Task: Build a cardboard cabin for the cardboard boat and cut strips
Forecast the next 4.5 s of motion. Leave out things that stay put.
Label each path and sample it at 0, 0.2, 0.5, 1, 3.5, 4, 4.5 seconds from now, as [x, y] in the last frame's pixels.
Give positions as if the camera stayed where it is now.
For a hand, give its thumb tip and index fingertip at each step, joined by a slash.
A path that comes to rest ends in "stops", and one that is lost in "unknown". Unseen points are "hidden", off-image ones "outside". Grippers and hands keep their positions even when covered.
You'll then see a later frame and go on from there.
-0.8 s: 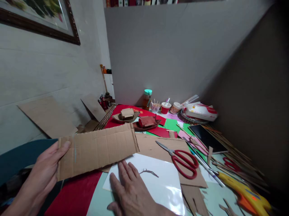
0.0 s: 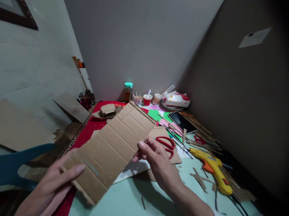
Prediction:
creased brown cardboard piece: [111, 150] [118, 168] [125, 161] [127, 151] [124, 151] [126, 152] [126, 154]
large red-handled scissors: [163, 145] [163, 145] [158, 141] [163, 143] [161, 169] [161, 170] [161, 173]
left hand: [85, 162]/[84, 146] [99, 163]/[104, 151] [121, 149]/[118, 140] [125, 138]/[120, 136] [129, 146]/[114, 138] [135, 146]/[116, 136] [136, 147]/[116, 139]
right hand: [137, 140]/[141, 151] [136, 143]/[141, 153] [156, 143]/[154, 143] [164, 142]/[160, 137] [152, 166]/[157, 171] [152, 164]/[160, 172] [153, 161]/[160, 173]

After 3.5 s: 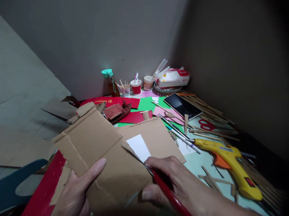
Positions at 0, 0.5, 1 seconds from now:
left hand: [107, 161]/[96, 147] [114, 161]/[97, 145] [115, 162]/[97, 149]
right hand: [138, 193]/[149, 190] [139, 185]/[154, 189] [141, 181]/[155, 191]

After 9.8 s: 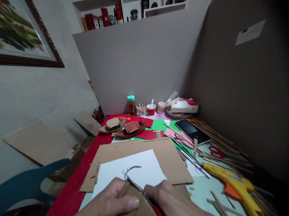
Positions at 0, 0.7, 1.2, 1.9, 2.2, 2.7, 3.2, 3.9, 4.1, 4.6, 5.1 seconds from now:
creased brown cardboard piece: [135, 204] outside outside outside [136, 186] [110, 161] [119, 151] [118, 148] [120, 153] [120, 160] [123, 165]
large red-handled scissors: [149, 200] [151, 206] [217, 196] outside outside [191, 201] [187, 204] [184, 202] [182, 201] [180, 203] [182, 207]
left hand: [140, 199]/[140, 194] [141, 212]/[149, 211] [105, 169]/[107, 167] [98, 143]/[108, 143] unknown
right hand: outside/[145, 211] outside/[142, 213] [191, 192]/[183, 191] outside [182, 209]/[181, 214] outside/[179, 204] outside/[162, 193] [167, 204]/[178, 209] [166, 197]/[180, 211] [163, 199]/[174, 210] [159, 209]/[167, 212]

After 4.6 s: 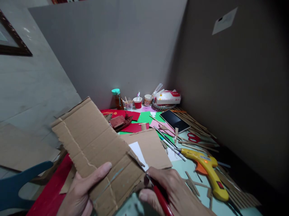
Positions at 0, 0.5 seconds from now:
left hand: [113, 163]/[102, 146] [118, 169]/[102, 149]
right hand: [139, 189]/[149, 196] [132, 199]/[143, 198]

